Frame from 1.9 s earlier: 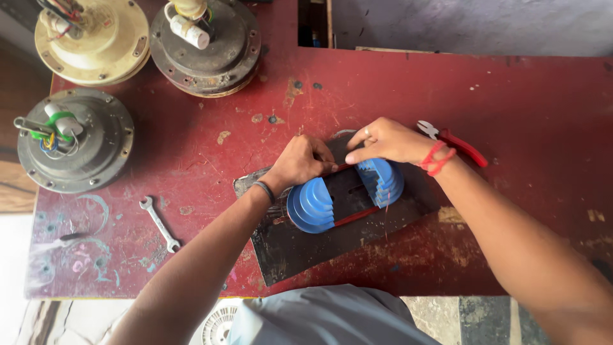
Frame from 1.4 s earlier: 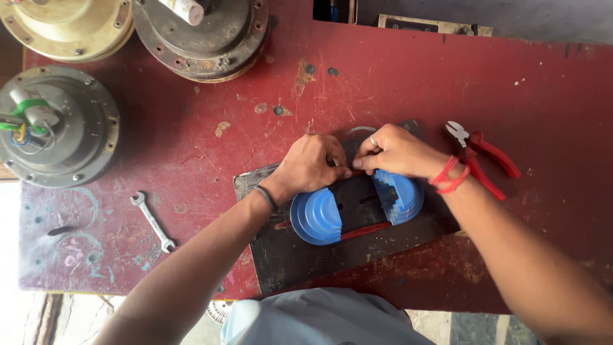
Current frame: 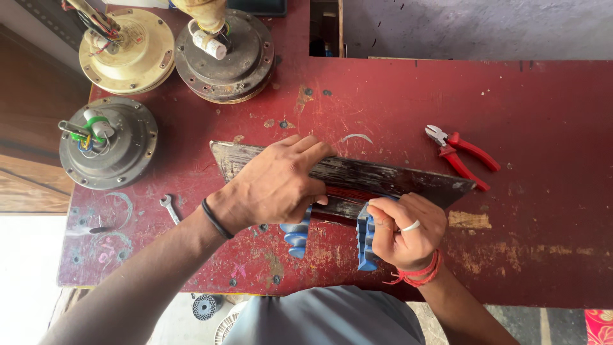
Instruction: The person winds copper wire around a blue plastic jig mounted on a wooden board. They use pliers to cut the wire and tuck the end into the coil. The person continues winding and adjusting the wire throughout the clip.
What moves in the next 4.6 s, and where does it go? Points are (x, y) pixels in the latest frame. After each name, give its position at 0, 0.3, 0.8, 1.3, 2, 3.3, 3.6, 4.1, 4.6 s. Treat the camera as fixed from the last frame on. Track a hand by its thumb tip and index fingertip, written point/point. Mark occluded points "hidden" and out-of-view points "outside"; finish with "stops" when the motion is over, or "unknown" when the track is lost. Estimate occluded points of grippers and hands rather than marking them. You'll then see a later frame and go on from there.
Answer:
dark wooden board with blue winding jig and copper coil: (337, 192) (338, 193) (332, 206) (331, 200) (335, 199) (339, 193) stops
left hand: (317, 208)/(315, 198) (321, 206)/(312, 195) (323, 228)/(331, 213) (320, 225)/(328, 213) (334, 214)/(334, 207) (338, 200)/(330, 190) (340, 204)/(334, 190) (339, 193)/(334, 184) (341, 190)/(335, 182)
right hand: (375, 199)/(376, 198) (377, 203)/(380, 200) (372, 215)/(375, 212) (356, 212)/(369, 202) (360, 208)/(371, 209) (362, 201)/(372, 197) (361, 202)/(368, 196) (357, 193)/(369, 193) (357, 194)/(370, 195)

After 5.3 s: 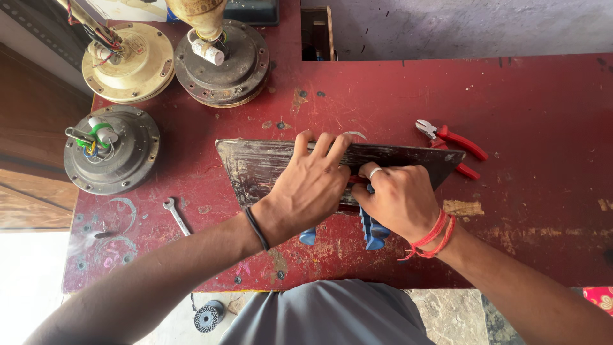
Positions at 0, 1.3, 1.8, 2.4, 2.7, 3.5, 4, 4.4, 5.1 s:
left hand: (339, 184)/(333, 181) (336, 177)/(331, 166) (335, 175)/(329, 170) (337, 176)/(334, 171) (336, 177)/(334, 171) (338, 178)/(334, 172) (337, 177)/(330, 171) (336, 181)/(330, 170) (335, 177)/(330, 165)
right hand: (356, 183)/(369, 182) (353, 179)/(365, 172) (357, 171)/(363, 164) (442, 179)/(438, 169) (452, 274)/(445, 259) (385, 156)/(409, 165) (363, 173)/(368, 172) (344, 197)/(360, 177) (345, 182)/(352, 159)

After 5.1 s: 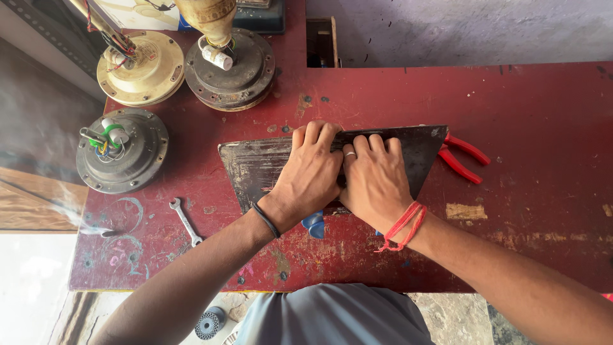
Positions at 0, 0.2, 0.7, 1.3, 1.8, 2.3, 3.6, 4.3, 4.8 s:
left hand: (338, 173)/(333, 162) (338, 174)/(334, 164) (340, 173)/(334, 167) (349, 176)/(339, 169) (352, 178)/(339, 171) (352, 177)/(340, 169) (352, 175)/(341, 166) (345, 164)/(333, 160) (346, 165)/(334, 163)
right hand: (348, 179)/(355, 156) (351, 181)/(358, 165) (358, 171)/(358, 166) (357, 170)/(359, 166) (356, 196)/(357, 186) (353, 184)/(365, 168) (356, 218)/(345, 198) (356, 187)/(350, 166) (362, 185)/(351, 167)

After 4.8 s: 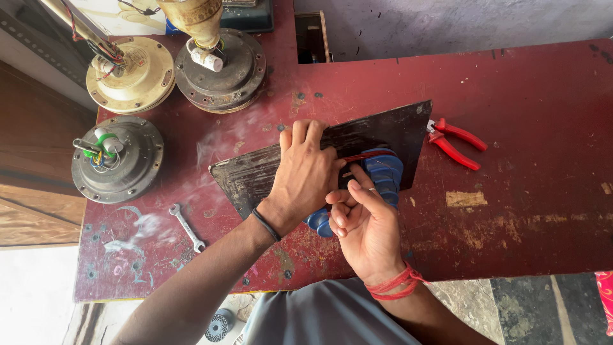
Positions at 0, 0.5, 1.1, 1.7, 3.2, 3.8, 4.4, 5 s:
dark wooden board with blue winding jig and copper coil: (331, 175) (333, 176) (332, 177) (329, 175) (328, 190) (329, 191) (330, 193) (332, 197)
left hand: (342, 164)/(330, 162) (342, 165)/(329, 163) (345, 168)/(333, 166) (340, 165)/(335, 160) (330, 167)/(329, 161) (327, 169)/(327, 159) (329, 158)/(329, 155) (323, 155)/(320, 148)
right hand: (359, 183)/(347, 165) (361, 184)/(348, 162) (360, 178)/(348, 171) (356, 182)/(346, 168) (339, 151)/(347, 155) (342, 156)/(338, 158) (338, 160)/(338, 161) (346, 157)/(336, 160)

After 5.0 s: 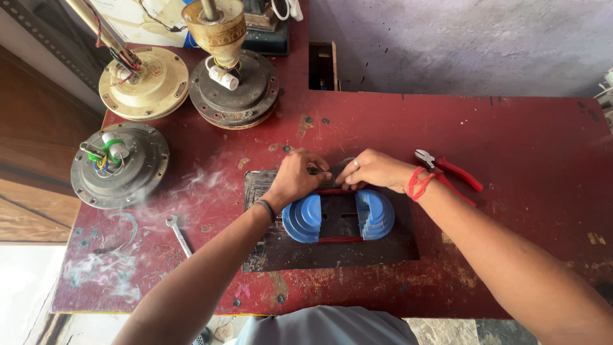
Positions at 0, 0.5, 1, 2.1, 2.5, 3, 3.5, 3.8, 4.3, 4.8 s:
left hand: (327, 176)/(324, 169) (338, 193)/(333, 185) (329, 189)/(330, 182) (329, 190)/(330, 187) (327, 192)/(328, 193) (324, 189)/(325, 188) (295, 161)/(296, 149) (282, 215)/(296, 177) (307, 254)/(306, 196) (310, 252)/(311, 196)
right hand: (349, 181)/(339, 182) (344, 184)/(340, 182) (341, 185)/(333, 180) (342, 182)/(340, 183) (341, 184)/(343, 181) (347, 189)/(351, 189) (343, 179)/(332, 176) (336, 198)/(329, 193) (336, 193)/(345, 189) (333, 198)/(334, 192)

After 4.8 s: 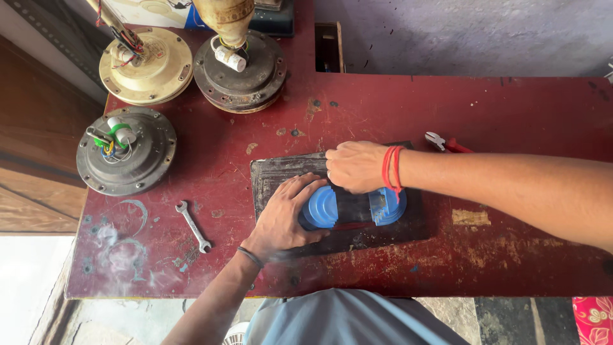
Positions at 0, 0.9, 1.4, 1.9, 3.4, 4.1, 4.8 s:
right hand: (344, 183)/(346, 176) (349, 177)/(336, 182) (350, 181)/(333, 182) (348, 181)/(356, 174) (352, 177)/(345, 180) (349, 172)/(359, 174) (348, 180)/(353, 179)

